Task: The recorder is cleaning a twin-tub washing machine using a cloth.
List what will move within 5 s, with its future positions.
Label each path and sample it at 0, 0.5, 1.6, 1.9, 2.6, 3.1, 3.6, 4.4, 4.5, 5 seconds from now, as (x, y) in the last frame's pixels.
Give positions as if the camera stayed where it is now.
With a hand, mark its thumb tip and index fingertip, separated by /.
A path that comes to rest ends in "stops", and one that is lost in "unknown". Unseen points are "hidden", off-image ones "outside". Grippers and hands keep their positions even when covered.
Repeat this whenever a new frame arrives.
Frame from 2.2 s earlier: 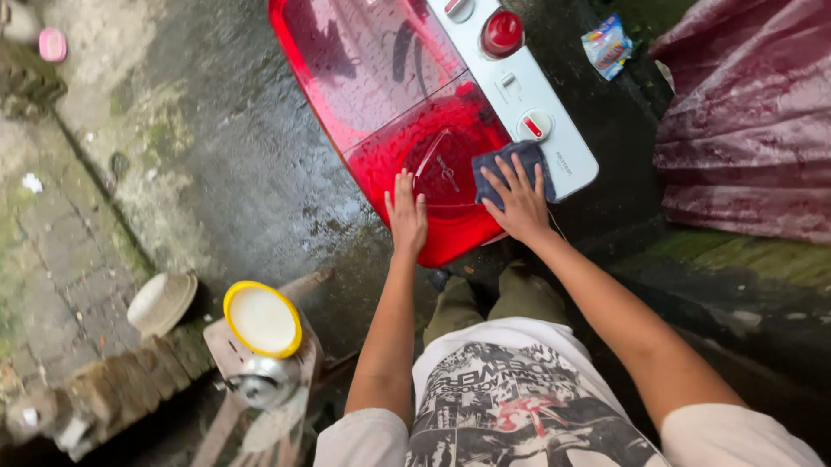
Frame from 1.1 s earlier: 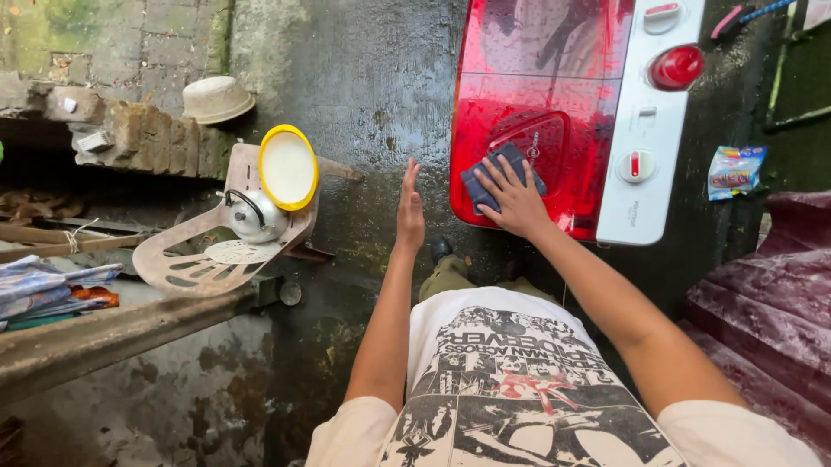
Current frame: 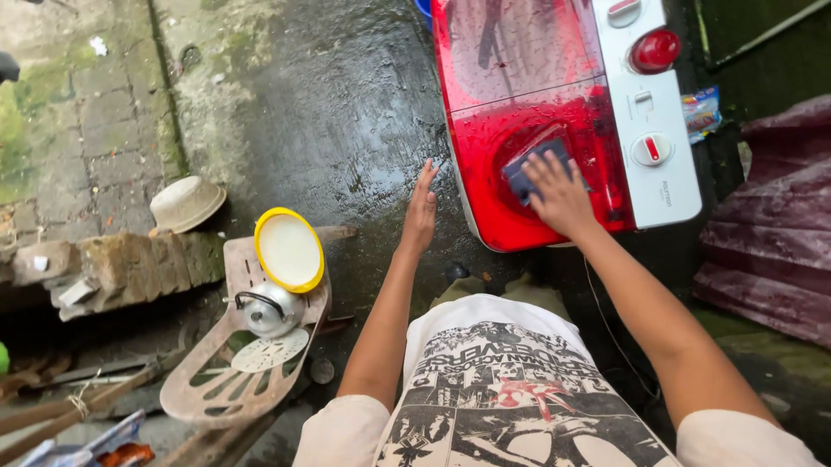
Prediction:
dark blue cloth: (541, 170) (565, 191) (612, 50) (634, 111) (638, 150) (597, 192) (624, 102) (566, 106) (541, 125) (582, 100)
left hand: (432, 192)/(437, 166) (486, 186)/(491, 165) (566, 105)/(561, 77) (567, 104)/(562, 77) (569, 125)/(576, 101) (533, 102)/(545, 85) (523, 102)/(535, 74) (524, 99)/(535, 69) (525, 99)/(536, 69) (530, 104)/(539, 70)
right hand: (530, 196)/(526, 163) (551, 221)/(546, 190) (584, 71)/(597, 35) (605, 133)/(618, 98) (602, 157)/(629, 129) (566, 190)/(597, 171) (574, 109)/(598, 82) (524, 109)/(546, 86) (500, 132)/(518, 109) (541, 103)/(571, 74)

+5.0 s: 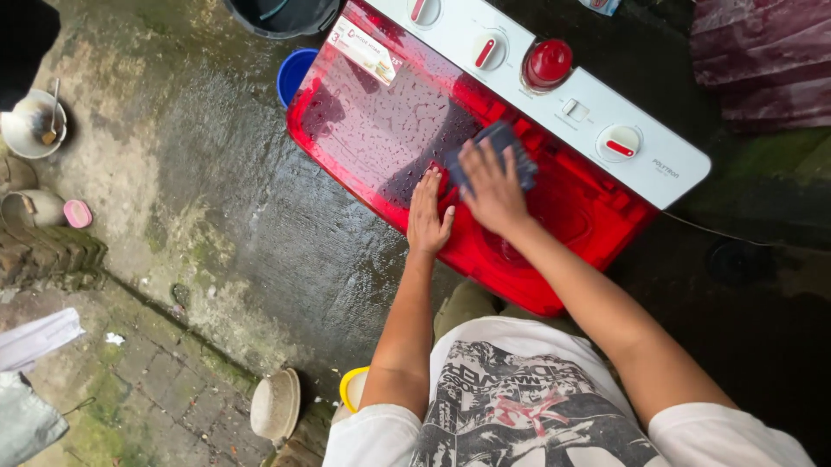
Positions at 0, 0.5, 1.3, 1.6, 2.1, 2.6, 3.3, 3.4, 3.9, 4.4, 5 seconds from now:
dark blue cloth: (492, 160) (515, 162) (450, 206) (532, 200) (511, 198) (476, 197) (494, 113) (494, 117) (492, 108) (490, 109) (496, 163)
left hand: (456, 204)/(436, 171) (466, 214)/(444, 181) (403, 223)/(404, 187) (416, 224)/(418, 188) (443, 207)/(443, 173) (436, 192)/(435, 163) (449, 140)/(443, 109) (452, 141)/(445, 109) (452, 139)/(447, 107) (454, 138)/(446, 106) (461, 145)/(452, 108)
right hand: (463, 189)/(464, 150) (487, 184)/(492, 147) (426, 226)/(426, 194) (510, 209)/(523, 182) (488, 223)/(484, 193) (454, 225)/(448, 194) (460, 142)/(472, 107) (458, 149)/(470, 116) (454, 133)/(470, 102) (457, 136)/(467, 108) (456, 184)/(469, 148)

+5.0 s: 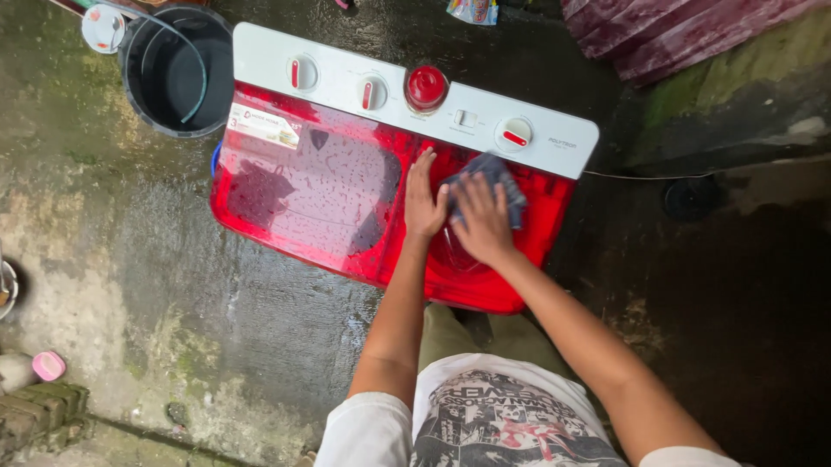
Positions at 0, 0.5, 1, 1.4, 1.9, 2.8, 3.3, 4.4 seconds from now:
dark blue cloth: (486, 191) (582, 158) (526, 226) (431, 302) (406, 307) (423, 262) (487, 242) (451, 433)
small red spin-tub lid: (478, 226) (478, 226) (478, 226) (478, 226) (478, 226) (463, 152) (530, 145) (530, 145)
left hand: (448, 184)/(431, 152) (509, 200)/(504, 172) (469, 269)/(450, 255) (444, 296)/(421, 284) (416, 307)/(397, 296) (427, 266)/(407, 250) (481, 249)/(469, 229) (476, 418)/(457, 415)
right hand: (453, 220)/(456, 184) (550, 187)/(559, 148) (506, 257)/(497, 230) (447, 295)/(425, 287) (462, 286)/(441, 257) (492, 192)/(492, 165) (504, 244)/(497, 228) (434, 450)/(423, 452)

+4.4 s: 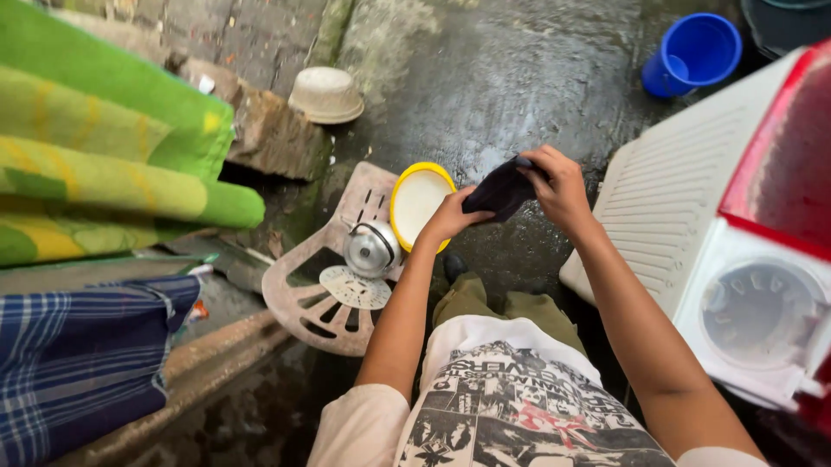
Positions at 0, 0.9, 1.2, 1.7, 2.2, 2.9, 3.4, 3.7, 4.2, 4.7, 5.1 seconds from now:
dark blue cloth: (501, 189) (372, 195) (380, 194) (389, 213) (371, 184) (382, 198) (377, 194) (369, 198) (379, 192) (364, 196) (362, 204)
left hand: (492, 217)/(487, 197) (387, 220)/(360, 206) (397, 220)/(371, 205) (390, 218)/(388, 213) (394, 218)/(371, 199) (382, 210)/(378, 199) (361, 185)/(389, 198) (370, 190)/(377, 190) (387, 201)/(379, 189) (357, 185)/(364, 184) (371, 199)/(373, 196)
right hand: (522, 171)/(522, 159) (386, 188)/(366, 178) (390, 195)/(371, 189) (386, 196)/(378, 193) (378, 188)/(356, 180) (386, 200)/(378, 184) (385, 194)/(375, 183) (372, 193)/(362, 188) (384, 190)/(374, 181) (368, 185)/(356, 182) (362, 188)/(357, 185)

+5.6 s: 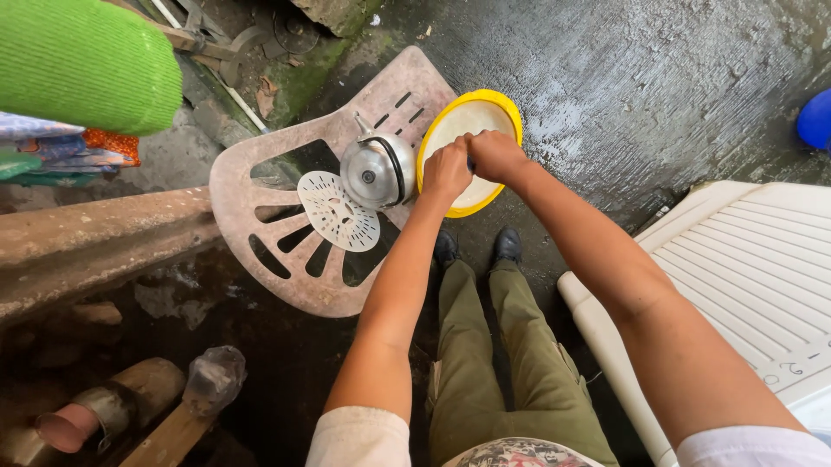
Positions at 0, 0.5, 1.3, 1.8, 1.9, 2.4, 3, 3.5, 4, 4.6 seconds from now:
dark blue cloth: (470, 163) (451, 166) (476, 156) (640, 185) (715, 231) outside outside outside outside outside
left hand: (462, 160)/(462, 146) (470, 166)/(464, 149) (475, 163)/(470, 151) (627, 224)/(635, 162) (681, 274)/(707, 200) outside outside outside outside outside
right hand: (476, 162)/(471, 148) (465, 151)/(458, 141) (483, 162)/(479, 146) (671, 230)/(743, 197) (716, 248)/(781, 227) outside outside outside outside outside

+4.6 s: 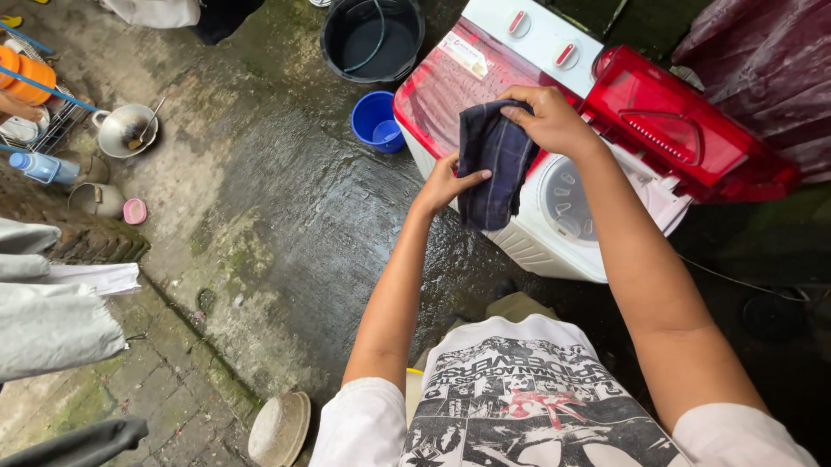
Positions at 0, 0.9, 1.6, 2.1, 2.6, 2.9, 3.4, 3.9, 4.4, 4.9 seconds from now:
dark blue cloth: (495, 162) (530, 156) (572, 106) (533, 188) (591, 201) (592, 177) (620, 180) (596, 156) (600, 154) (609, 162)
left hand: (488, 175)/(484, 156) (515, 152)/(501, 144) (494, 157)/(487, 146) (492, 172)/(490, 157) (539, 198)/(537, 185) (545, 192)/(534, 178) (560, 174)/(544, 163) (561, 173)/(549, 166) stops
right hand: (502, 110)/(497, 104) (540, 154)/(547, 132) (539, 132)/(544, 95) (529, 215)/(526, 181) (564, 221)/(580, 190) (569, 202)/(570, 173) (613, 211)/(600, 184) (582, 184)/(575, 153) (581, 178)/(583, 138) (594, 191)/(592, 153)

